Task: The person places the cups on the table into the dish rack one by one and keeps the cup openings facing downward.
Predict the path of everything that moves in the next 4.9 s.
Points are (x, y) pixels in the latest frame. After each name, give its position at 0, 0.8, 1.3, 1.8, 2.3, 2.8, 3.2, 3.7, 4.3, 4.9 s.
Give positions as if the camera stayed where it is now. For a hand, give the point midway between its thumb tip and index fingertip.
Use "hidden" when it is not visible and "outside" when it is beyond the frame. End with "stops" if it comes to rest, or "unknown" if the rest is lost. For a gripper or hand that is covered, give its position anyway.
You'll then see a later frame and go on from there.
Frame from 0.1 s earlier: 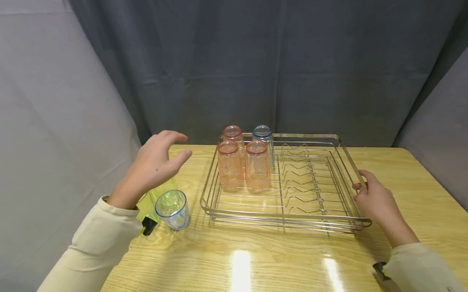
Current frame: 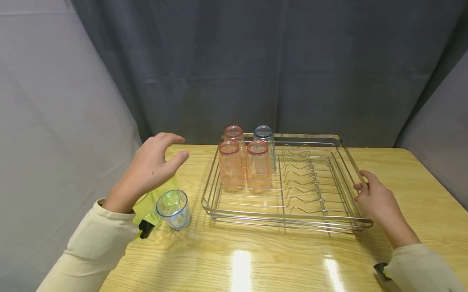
left hand: (195, 148) (149, 171) (153, 184) (156, 186) (158, 187) (159, 187) (160, 189) (158, 192) (150, 192) (146, 190)

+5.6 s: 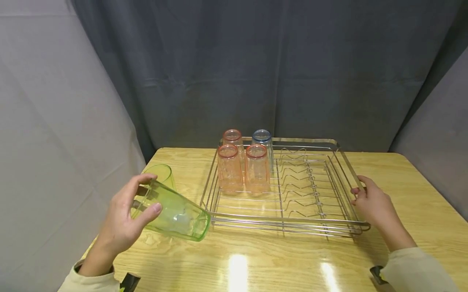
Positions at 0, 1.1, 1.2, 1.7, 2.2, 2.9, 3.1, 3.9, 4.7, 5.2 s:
tall green translucent cup: (170, 211) (211, 187) (214, 185) (230, 183) (237, 186) (251, 191) (255, 194) (256, 195) (273, 188) (281, 185)
left hand: (167, 187) (197, 168) (199, 166) (214, 164) (222, 166) (234, 170) (236, 171) (233, 173) (219, 167) (218, 171)
right hand: (363, 180) (363, 181) (363, 181) (364, 181) (361, 179) (310, 192) (295, 198) (282, 193) (300, 188) (306, 185)

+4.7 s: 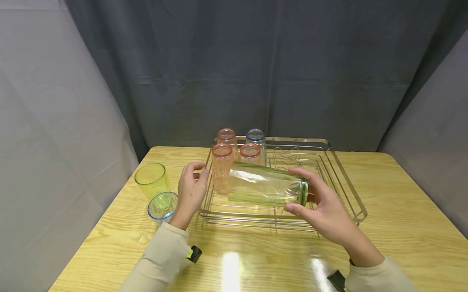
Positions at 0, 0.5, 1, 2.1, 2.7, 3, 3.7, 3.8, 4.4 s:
tall green translucent cup: (267, 186) (275, 183) (275, 181) (268, 184) (257, 188) (251, 188) (238, 191) (237, 191) (230, 193)
left hand: (213, 166) (212, 170) (212, 179) stops
right hand: (292, 186) (299, 183) (299, 180) (286, 178) (272, 180) (264, 180) (248, 180) (247, 179) (235, 181)

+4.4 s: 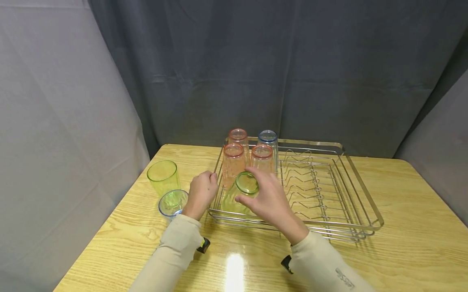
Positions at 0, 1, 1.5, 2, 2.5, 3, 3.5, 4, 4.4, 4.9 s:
tall green translucent cup: (241, 194) (239, 193) (232, 192) stops
right hand: (247, 182) (246, 183) (242, 182) (243, 181) (268, 190) (331, 181) (347, 179) (364, 177) (367, 186) (366, 187)

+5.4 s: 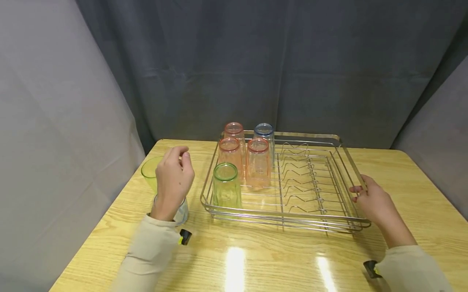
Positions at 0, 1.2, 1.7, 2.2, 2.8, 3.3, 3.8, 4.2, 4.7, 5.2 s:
tall green translucent cup: (150, 173) (150, 173) (150, 173) (159, 176) (158, 176) (157, 171) (158, 157) (162, 153) (166, 148) hidden
left hand: (196, 151) (182, 158) (181, 161) (181, 161) (177, 164) (169, 156) (167, 142) (170, 136) (176, 133) (212, 148)

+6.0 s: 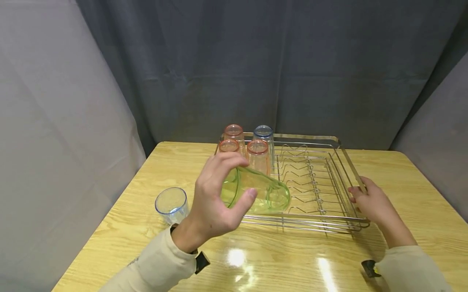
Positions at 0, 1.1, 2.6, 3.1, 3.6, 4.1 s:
tall green translucent cup: (255, 191) (267, 200) (301, 178) (300, 173) (288, 174) (280, 180)
left hand: (258, 175) (266, 186) (215, 174) stops
right hand: (359, 178) (294, 198) (333, 179) (332, 172) (310, 165) (294, 167)

